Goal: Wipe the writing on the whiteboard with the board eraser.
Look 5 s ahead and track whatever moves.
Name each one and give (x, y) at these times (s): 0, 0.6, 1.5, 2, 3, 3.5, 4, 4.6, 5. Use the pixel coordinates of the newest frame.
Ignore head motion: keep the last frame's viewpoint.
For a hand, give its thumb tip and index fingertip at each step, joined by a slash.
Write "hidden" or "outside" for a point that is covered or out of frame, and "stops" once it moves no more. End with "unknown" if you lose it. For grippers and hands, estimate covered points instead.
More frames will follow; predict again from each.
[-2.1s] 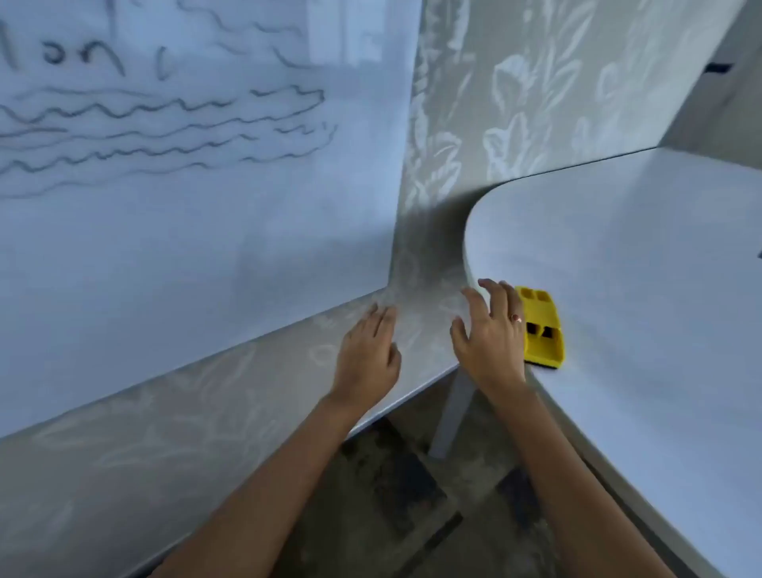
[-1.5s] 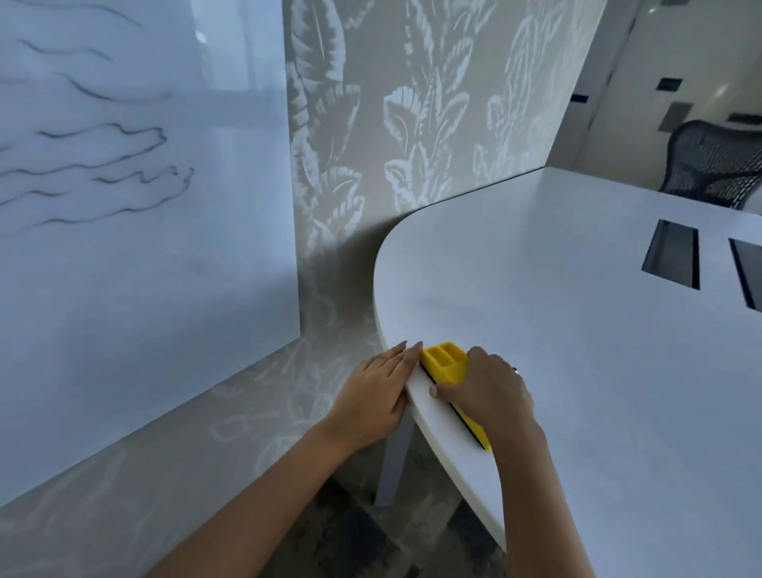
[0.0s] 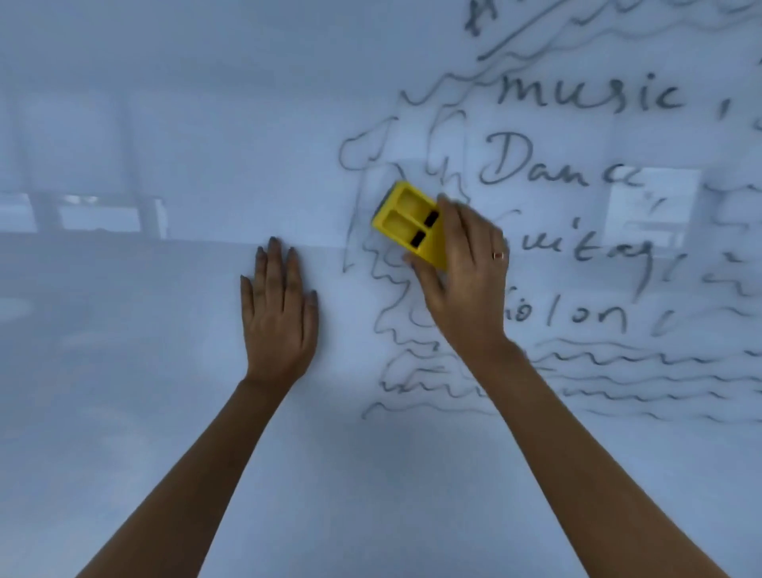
yellow board eraser: (427, 235) (348, 270) (376, 281) (386, 169) (385, 439) (386, 354) (468, 266) (418, 384) (381, 225)
right hand: (406, 235)/(441, 192) (350, 279)/(351, 240) (381, 287)/(373, 247) (380, 203)/(392, 149) (402, 437)/(383, 412) (393, 363)/(390, 326) (466, 280)/(475, 237) (434, 377)/(421, 342) (374, 261)/(382, 209)

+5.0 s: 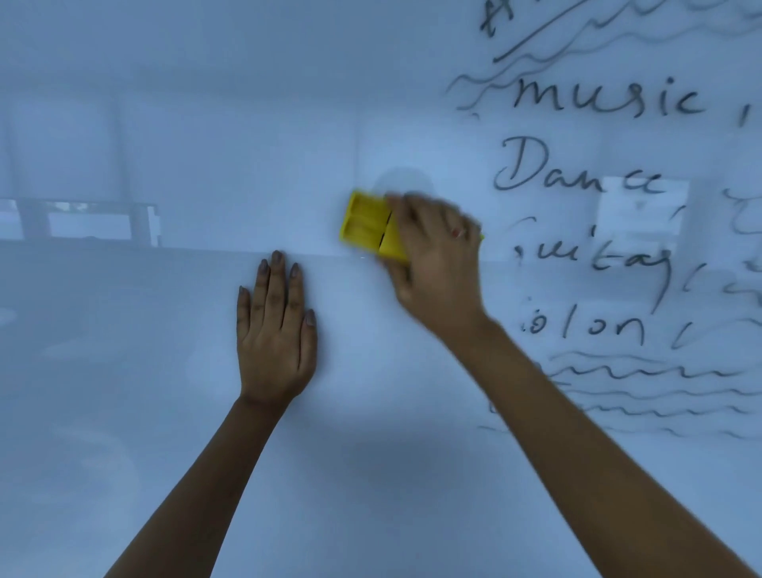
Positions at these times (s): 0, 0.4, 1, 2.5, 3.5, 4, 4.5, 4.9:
yellow board eraser: (392, 231) (440, 403) (449, 422) (511, 346) (584, 174) (537, 234) (481, 221) (591, 113)
left hand: (300, 307)/(285, 263) (300, 306)/(287, 262) (377, 308)/(362, 263) (419, 304)/(405, 260) (386, 197)/(368, 148) (385, 196)/(367, 148) (385, 198)/(367, 149) (388, 149)/(369, 94)
right hand: (383, 270)/(392, 215) (455, 398)/(440, 363) (462, 434)/(447, 404) (517, 354)/(508, 314) (569, 191)/(604, 146) (535, 234)/(558, 185) (477, 232)/(493, 183) (573, 132)/(619, 85)

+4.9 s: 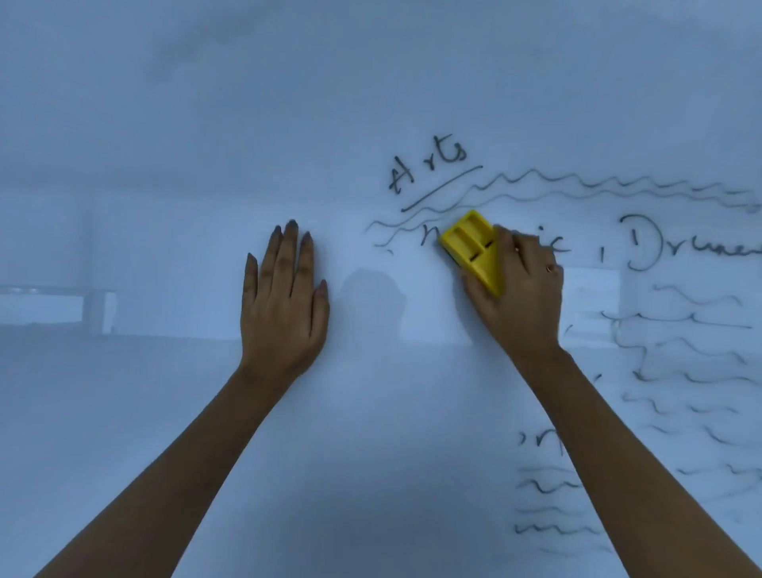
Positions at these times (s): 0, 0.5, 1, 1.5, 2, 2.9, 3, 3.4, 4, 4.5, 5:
yellow board eraser: (481, 253) (437, 264) (395, 247) (371, 177) (467, 130) (427, 200) (449, 258) (543, 147) (567, 213) (548, 262) (582, 197)
left hand: (312, 280)/(296, 235) (306, 241)/(290, 200) (310, 243)/(291, 202) (308, 243)/(291, 201) (361, 216)/(343, 176) (360, 222)/(347, 181) (360, 221)/(347, 180) (364, 222)/(348, 179) (422, 219)/(406, 177) (455, 234)/(440, 194) (455, 232)/(443, 189)
right hand: (469, 268)/(500, 233) (431, 265)/(453, 225) (389, 259)/(407, 215) (368, 201)/(388, 158) (454, 145)/(486, 112) (428, 227)/(433, 180) (446, 272)/(444, 225) (534, 167)/(556, 129) (560, 229)/(566, 185) (549, 275)/(551, 230) (575, 212)/(594, 170)

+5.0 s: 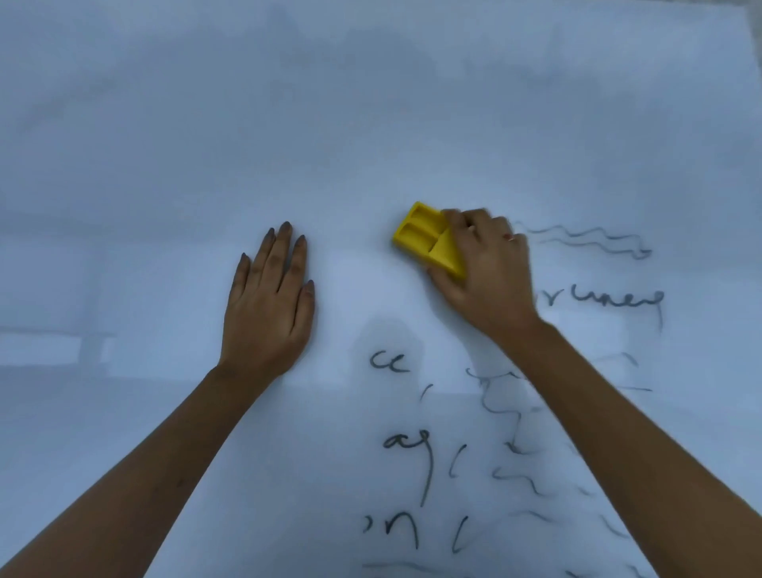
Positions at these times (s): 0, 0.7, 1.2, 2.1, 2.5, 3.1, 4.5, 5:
yellow board eraser: (439, 243) (444, 274) (464, 349) (427, 348) outside (326, 553) (508, 508) outside
left hand: (301, 280)/(294, 236) (300, 282)/(294, 240) (272, 347)/(267, 297) (265, 356)/(260, 308) (263, 356)/(258, 309) (264, 356)/(260, 309) (262, 360)/(261, 313) (363, 445)/(361, 392)
right hand: (430, 259)/(452, 215) (428, 304)/(447, 256) (456, 362)/(471, 314) (413, 371)/(435, 324) outside outside/(325, 532) (494, 517)/(521, 469) outside

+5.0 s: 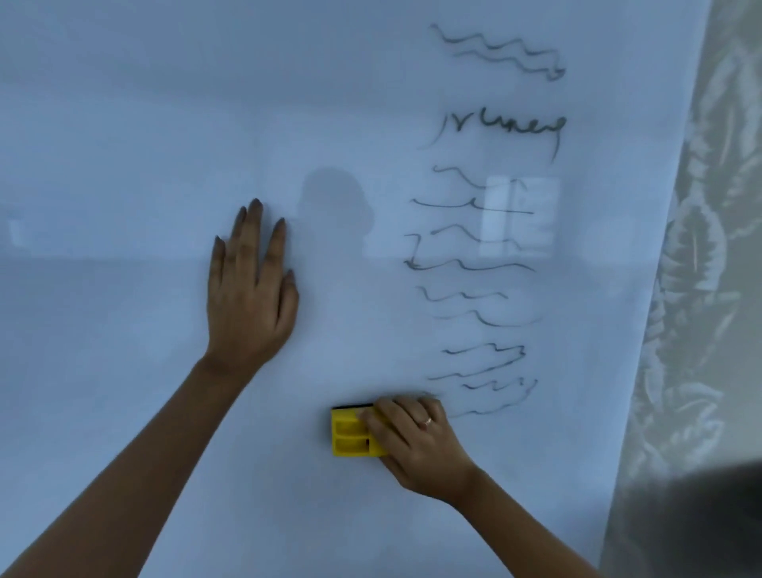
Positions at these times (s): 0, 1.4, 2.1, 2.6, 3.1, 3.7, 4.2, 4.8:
yellow board eraser: (374, 430) (409, 412) (485, 387) (583, 322) (450, 430) (453, 278) (575, 252) (440, 282)
left hand: (276, 267)/(270, 219) (311, 300)/(299, 257) (309, 300)/(299, 258) (309, 301)/(300, 259) (309, 302)/(299, 260) (311, 301)/(299, 259) (314, 213)/(298, 161) (323, 192)/(309, 144)
right hand: (378, 436)/(366, 405) (416, 420)/(410, 387) (485, 403)/(493, 368) (566, 328)/(604, 308) (454, 428)/(466, 390) (441, 295)/(475, 256) (557, 253)/(608, 231) (433, 292)/(457, 245)

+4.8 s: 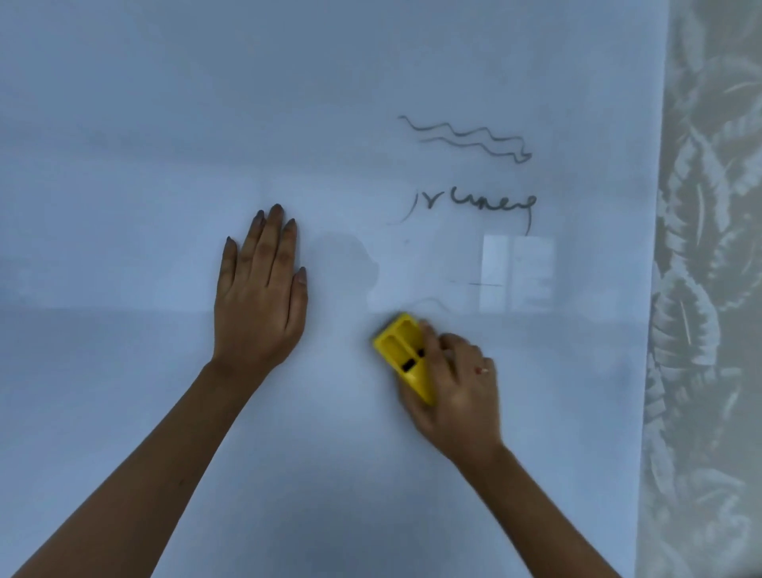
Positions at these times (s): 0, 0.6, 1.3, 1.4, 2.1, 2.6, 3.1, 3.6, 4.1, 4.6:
yellow board eraser: (412, 359) (370, 320) (401, 231) (357, 243) (491, 192) (532, 169) (363, 118) (604, 104) (323, 127) (550, 149)
left hand: (291, 266)/(280, 220) (292, 267)/(281, 221) (293, 268)/(284, 222) (293, 269)/(283, 223) (287, 184)/(271, 134) (291, 186)/(275, 139) (291, 185)/(274, 139) (291, 186)/(270, 133) (284, 185)/(260, 135) (282, 195)/(259, 140)
right hand: (405, 370)/(430, 319) (362, 331)/(382, 278) (384, 247)/(422, 203) (343, 256)/(371, 206) (459, 203)/(505, 173) (516, 177)/(566, 147) (364, 136)/(396, 96) (585, 113)/(644, 91) (326, 156)/(350, 106) (536, 159)/(586, 126)

